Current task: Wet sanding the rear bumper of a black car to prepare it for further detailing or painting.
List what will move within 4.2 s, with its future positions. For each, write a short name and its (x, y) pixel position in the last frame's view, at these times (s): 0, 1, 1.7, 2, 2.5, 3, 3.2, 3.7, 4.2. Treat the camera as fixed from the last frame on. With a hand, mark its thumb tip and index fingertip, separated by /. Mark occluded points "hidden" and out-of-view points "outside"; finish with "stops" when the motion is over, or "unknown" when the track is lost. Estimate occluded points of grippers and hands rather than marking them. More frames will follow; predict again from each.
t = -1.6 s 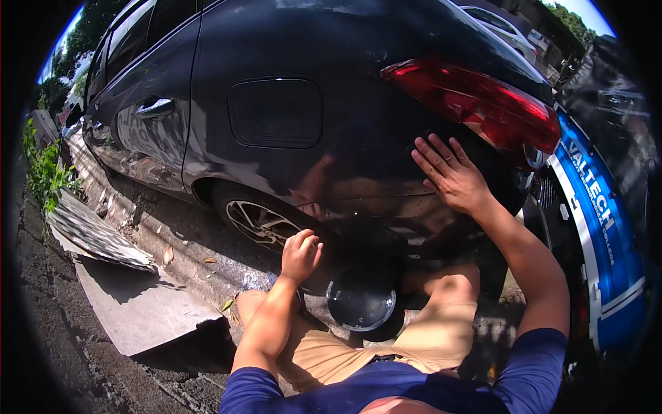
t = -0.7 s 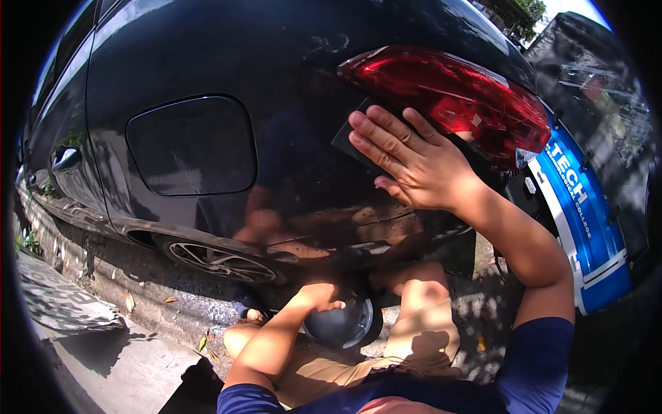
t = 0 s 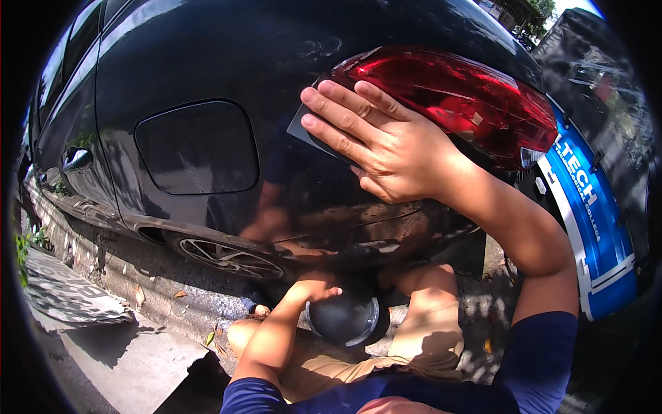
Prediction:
gray sandpaper-wrapped sanding block: (327, 124) (347, 136) (331, 123) (320, 116) (318, 119) (341, 143) (342, 140) (343, 128) (331, 130)
right hand: (362, 169)/(310, 119) (386, 179)/(340, 115) (360, 179)/(334, 103) (351, 173)/(325, 94) (355, 175)/(328, 102) (352, 181)/(328, 116) (356, 176)/(331, 114) (372, 167)/(334, 107) (365, 169)/(325, 104)

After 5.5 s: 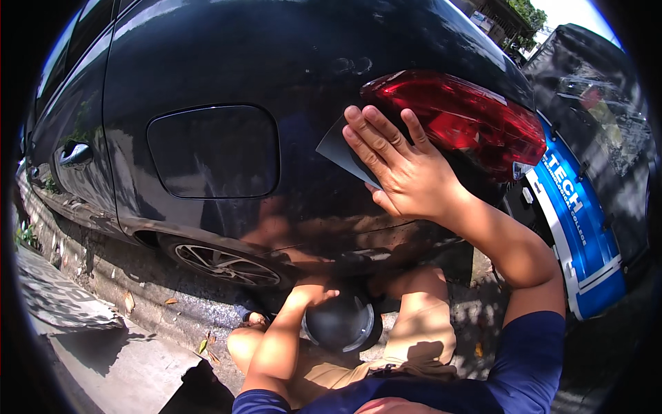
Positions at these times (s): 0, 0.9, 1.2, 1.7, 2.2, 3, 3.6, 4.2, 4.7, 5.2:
gray sandpaper-wrapped sanding block: (352, 150) (362, 151) (367, 151) (323, 129) (358, 148) (450, 198) (442, 202) (385, 160) (356, 155) (338, 146)
left hand: (338, 293)/(327, 276) (330, 292)/(318, 277) (331, 293)/(321, 278) (328, 290)/(320, 277) (329, 292)/(319, 279) (329, 282)/(320, 280) (335, 280)/(331, 268) (326, 129)/(311, 58) (317, 126)/(286, 53) (293, 111)/(283, 53)
right hand: (373, 188)/(347, 126) (384, 188)/(350, 133) (385, 188)/(350, 131) (359, 175)/(324, 114) (377, 186)/(366, 137) (446, 217)/(441, 180) (434, 220)/(430, 189) (391, 196)/(377, 155) (370, 190)/(358, 144) (346, 179)/(327, 127)

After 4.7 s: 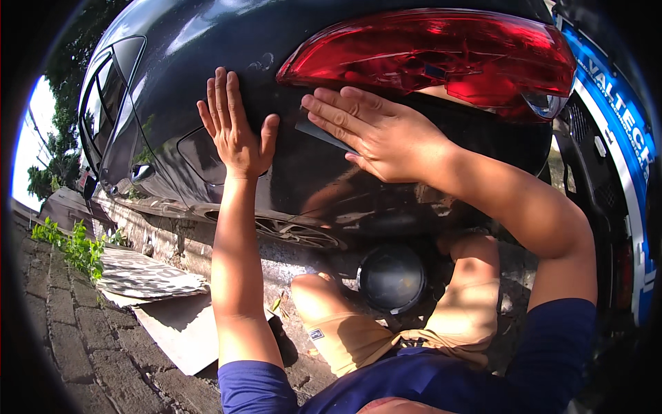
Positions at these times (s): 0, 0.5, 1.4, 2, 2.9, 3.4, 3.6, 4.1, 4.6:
gray sandpaper-wrapped sanding block: (329, 124) (308, 121) (445, 216) (410, 258) (402, 282) (334, 186) (327, 127) (330, 150) (284, 92)
left hand: (279, 113)/(228, 72) (255, 108)/(227, 72) (316, 141)/(296, 120) (377, 250)/(377, 249) (366, 249)/(357, 246) (305, 235)/(303, 234) (278, 213)/(270, 213) (276, 209)/(275, 208) (271, 214)/(270, 206)
right hand: (359, 153)/(322, 115) (330, 148)/(288, 110) (462, 229)/(434, 191) (440, 261)/(394, 249) (396, 290)/(396, 274) (344, 207)/(317, 177) (337, 160)/(305, 129) (328, 170)/(301, 138) (303, 139)/(274, 105)

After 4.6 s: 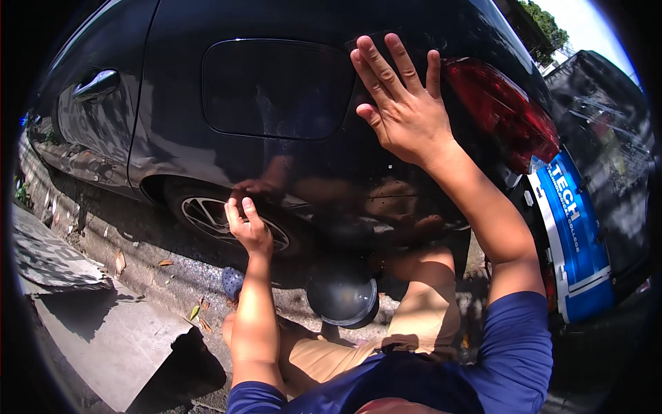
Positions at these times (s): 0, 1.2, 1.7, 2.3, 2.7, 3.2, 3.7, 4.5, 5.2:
gray sandpaper-wrapped sanding block: (380, 72) (390, 116) (376, 151) (376, 145) (378, 162) (387, 74) (440, 169) (437, 114) (436, 112)
left hand: (246, 197)/(243, 188) (253, 200)/(265, 200) (252, 200)/(263, 199) (254, 199)/(264, 200) (256, 199)/(266, 204) (252, 198)/(265, 201) (259, 198)/(262, 191) (265, 200)/(268, 204) (269, 200)/(274, 197)
right hand: (365, 125)/(359, 77) (363, 159)/(361, 109) (351, 168)/(352, 123) (349, 164)/(352, 119) (350, 182)/(348, 140) (353, 131)/(359, 76) (408, 188)/(411, 151) (407, 142)/(397, 94) (409, 144)/(397, 98)

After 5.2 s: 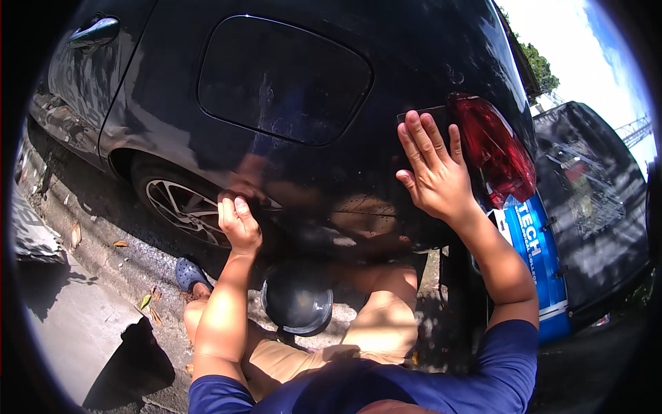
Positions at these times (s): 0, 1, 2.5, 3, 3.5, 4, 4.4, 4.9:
gray sandpaper-wrapped sanding block: (427, 137) (398, 146) (427, 136) (403, 81) (361, 176) (365, 158) (366, 159) (358, 170)
right hand: (393, 163)/(392, 116) (361, 165)/(373, 119) (389, 156)/(397, 109) (373, 130)/(379, 77) (334, 190)/(336, 145) (347, 186)/(338, 145) (359, 179)/(351, 140) (329, 182)/(337, 139)

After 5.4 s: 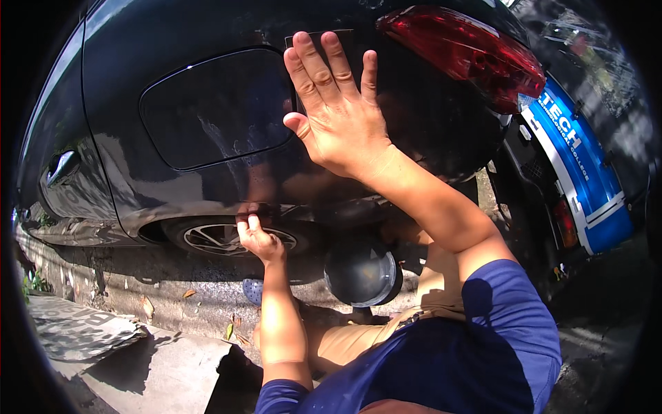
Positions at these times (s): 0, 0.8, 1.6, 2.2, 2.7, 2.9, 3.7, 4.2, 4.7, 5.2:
gray sandpaper-wrapped sanding block: (322, 68) (339, 155) (335, 53) (379, 259) (356, 290) (352, 287) (347, 278) (384, 171) (344, 281) (416, 147)
left hand: (251, 213)/(252, 202) (253, 213)/(253, 201) (286, 137)/(252, 107) (374, 196)/(387, 173) (327, 277)/(333, 279) (340, 252)/(343, 272) (410, 175)/(435, 146) (332, 89)/(264, 41) (353, 113)/(333, 104) (351, 58)/(281, 16)
right hand: (298, 130)/(293, 71) (305, 175)/(302, 125) (312, 109)/(309, 53) (381, 254)/(369, 252) (365, 282)/(353, 280) (354, 281)/(349, 279) (349, 277)/(340, 268) (395, 174)/(384, 136) (344, 275)/(341, 269) (429, 153)/(412, 107)

